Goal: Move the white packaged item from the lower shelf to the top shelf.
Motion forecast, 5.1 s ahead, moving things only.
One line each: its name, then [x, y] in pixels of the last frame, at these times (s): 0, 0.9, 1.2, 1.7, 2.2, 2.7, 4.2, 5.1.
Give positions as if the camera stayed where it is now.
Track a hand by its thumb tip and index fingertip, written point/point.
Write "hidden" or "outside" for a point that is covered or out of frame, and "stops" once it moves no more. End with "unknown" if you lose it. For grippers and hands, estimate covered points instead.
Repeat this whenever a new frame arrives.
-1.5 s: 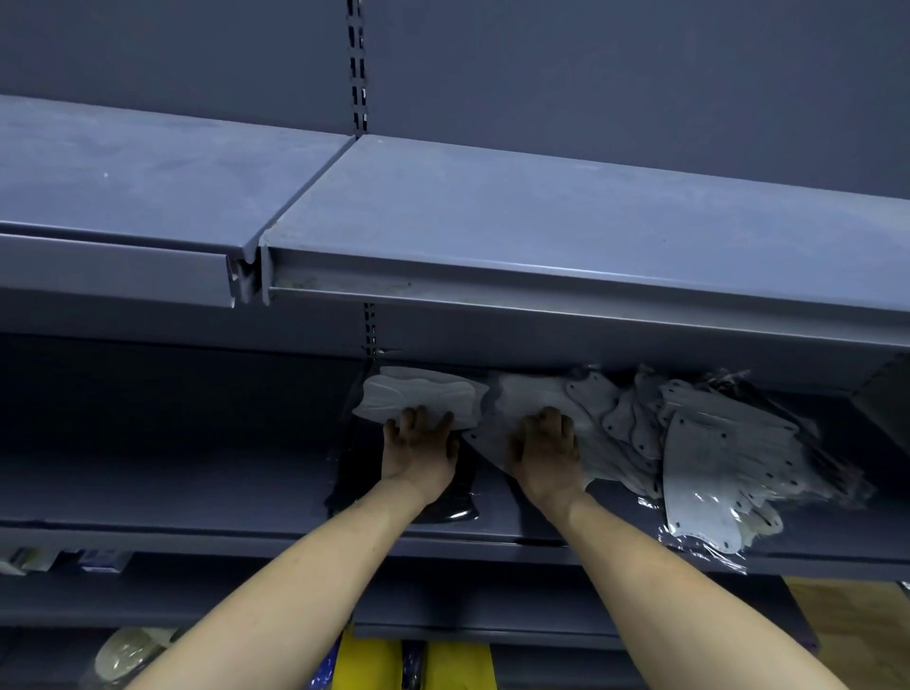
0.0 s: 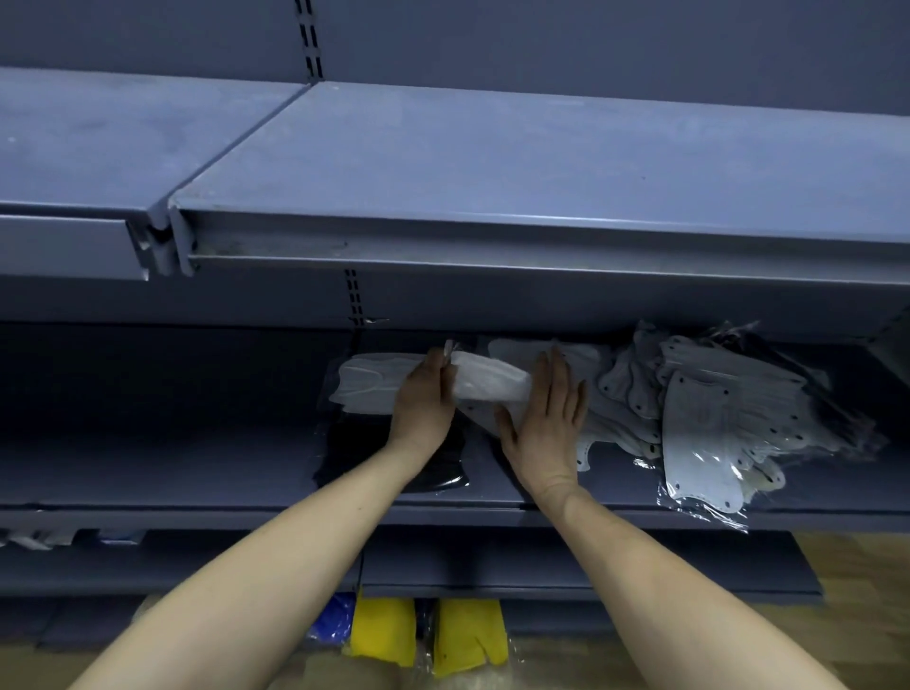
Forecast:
stack of white packaged masks: [419, 381] [400, 381] [397, 380] [395, 382] [403, 380] [397, 377] [407, 390] [400, 376]
left hand: [448, 363]/[450, 354] [393, 401]/[337, 357] [389, 410]/[349, 354] [385, 410]/[360, 360] [392, 397]/[393, 361] [461, 420]/[457, 384] [369, 384]/[364, 368] [383, 404]/[360, 344]
right hand: [502, 403]/[543, 361] [426, 414]/[423, 379] [416, 412]/[421, 376] [406, 411]/[430, 360] [480, 388]/[508, 367] [506, 425]/[506, 401] [475, 433]/[464, 395] [403, 412]/[424, 365]

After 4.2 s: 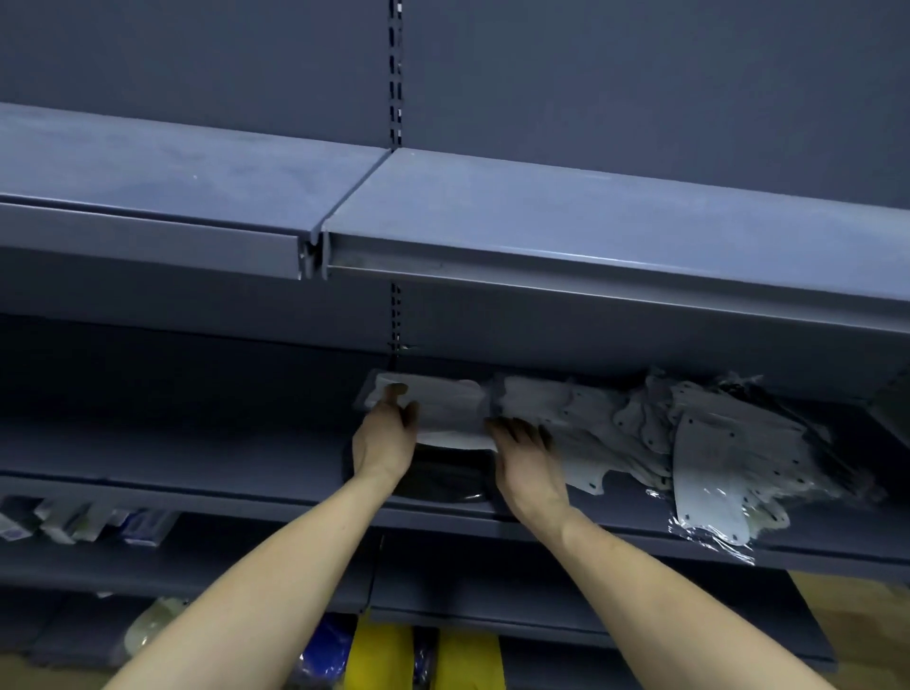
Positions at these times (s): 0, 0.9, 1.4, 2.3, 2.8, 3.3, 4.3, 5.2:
stack of white packaged masks: [438, 410] [429, 399] [429, 394] [419, 397] [404, 401] [398, 411] [356, 439] outside
left hand: [409, 399]/[404, 385] [416, 421]/[398, 365] [408, 408]/[408, 385] [363, 411]/[378, 391] [349, 395]/[359, 377] [349, 405]/[349, 387] [299, 470]/[321, 412] outside
right hand: [500, 452]/[491, 417] [433, 429]/[454, 389] [436, 422]/[444, 383] [442, 399]/[440, 382] [444, 408]/[433, 382] [426, 421]/[425, 390] [384, 456]/[362, 411] outside

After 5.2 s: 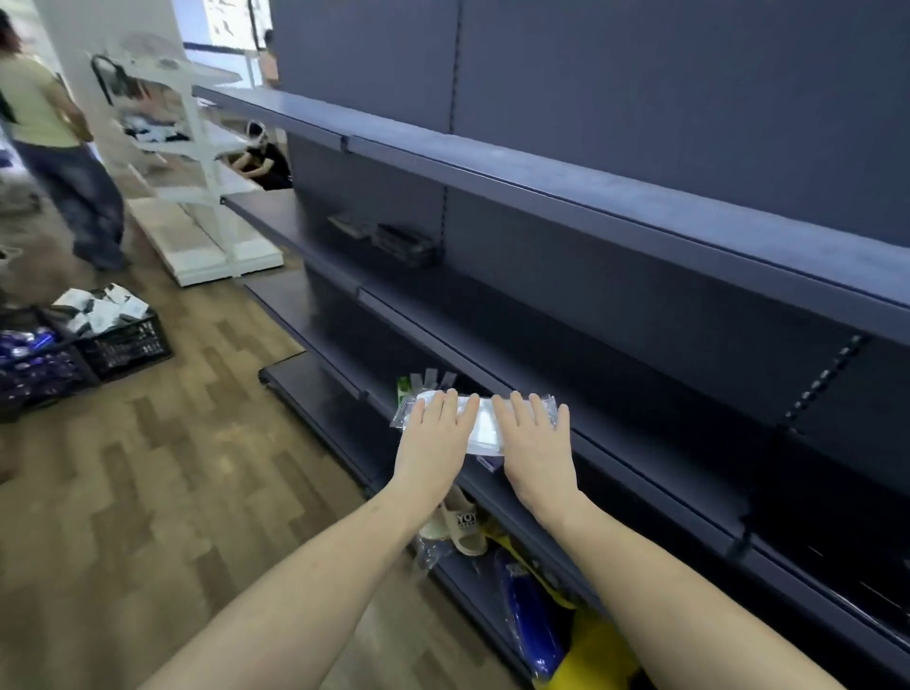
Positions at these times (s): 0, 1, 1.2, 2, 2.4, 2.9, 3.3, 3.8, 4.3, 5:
stack of white packaged masks: [482, 424] [270, 300] [259, 284] [239, 228] [269, 210] [295, 202] [308, 201] [308, 200] [308, 199] [292, 186]
left hand: [451, 433]/[465, 390] [239, 330]/[256, 302] [229, 316]/[243, 287] [218, 245]/[236, 232] [250, 220]/[264, 212] [289, 205]/[298, 194] [303, 208]/[314, 200] [305, 211]/[315, 195] [306, 206]/[314, 204] [276, 207]/[288, 209]
right hand: [517, 451]/[507, 409] [306, 323]/[293, 295] [295, 303]/[280, 281] [260, 236]/[258, 232] [288, 226]/[285, 211] [310, 218]/[315, 208] [310, 211]/[325, 205] [310, 209]/[326, 204] [308, 209]/[321, 204] [285, 210]/[300, 211]

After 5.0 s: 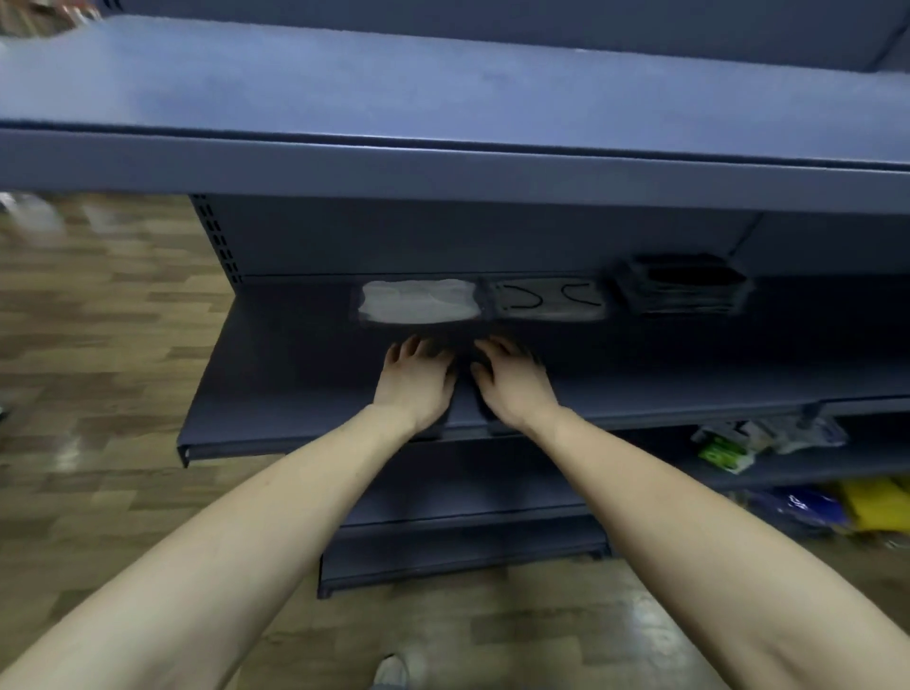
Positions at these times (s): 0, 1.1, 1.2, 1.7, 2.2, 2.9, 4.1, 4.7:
left hand: [452, 371]/[450, 353] outside outside outside outside outside outside outside
right hand: [478, 362]/[480, 340] outside outside outside outside outside outside outside

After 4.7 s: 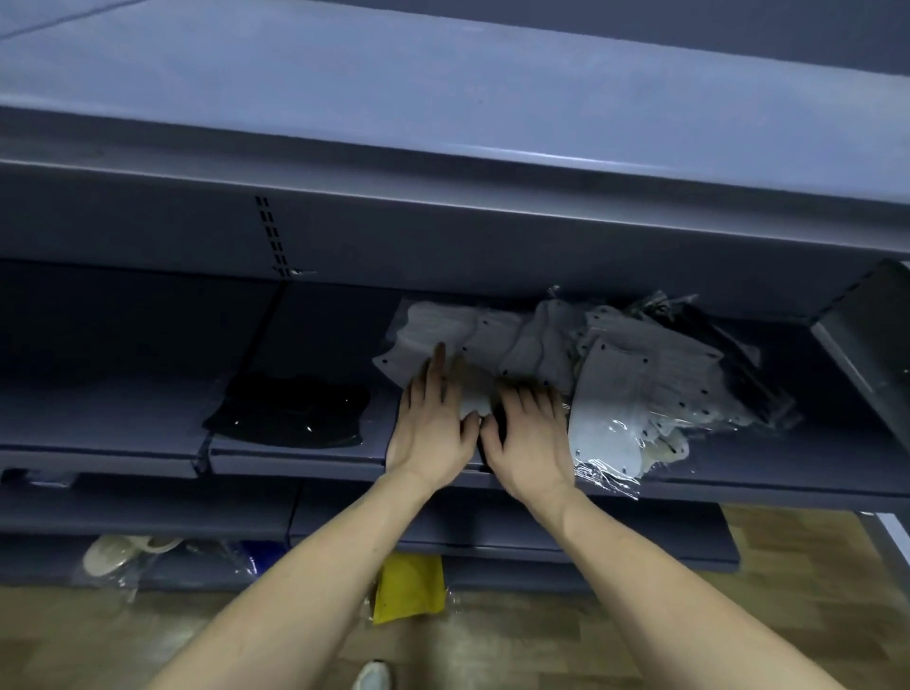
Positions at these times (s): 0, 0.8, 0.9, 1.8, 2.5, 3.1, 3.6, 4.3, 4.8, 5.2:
stack of white packaged masks: [448, 353] [448, 353] [448, 353] [461, 361] [455, 399] [456, 417] [458, 414] [452, 424] stops
left hand: [474, 412]/[457, 355] [477, 404]/[492, 365] [477, 400]/[470, 345] [482, 401]/[455, 363] [447, 417]/[440, 427] [439, 376]/[443, 337] [418, 391]/[431, 385] [444, 423]/[433, 423] [436, 368]/[447, 326] [423, 391]/[434, 377]
right hand: [494, 419]/[502, 401] [493, 415]/[498, 388] [496, 409]/[520, 377] [496, 405]/[527, 371] [476, 437]/[477, 413] [486, 438]/[481, 401] [482, 431]/[499, 372] [457, 448]/[478, 422] [466, 437]/[474, 395] [464, 436]/[478, 389]

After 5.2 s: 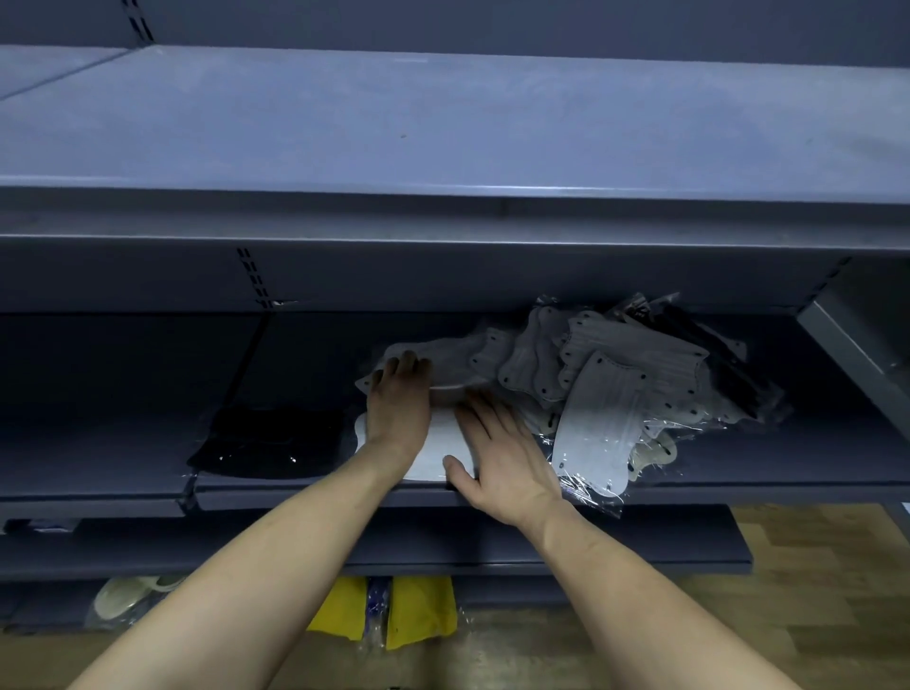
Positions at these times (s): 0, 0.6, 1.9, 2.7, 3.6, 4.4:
stack of white packaged masks: [438, 440] [441, 438] [436, 430] [429, 441] [436, 462] [445, 489]
left hand: [407, 411]/[416, 397] [415, 457]/[418, 448] [398, 395]/[399, 383] [432, 502]/[394, 473] [442, 512]/[419, 431] [405, 515]/[418, 447]
right hand: [447, 455]/[460, 406] [447, 457]/[460, 409] [442, 459]/[462, 392] [440, 470]/[464, 432] [425, 499]/[448, 418] [477, 517]/[463, 455]

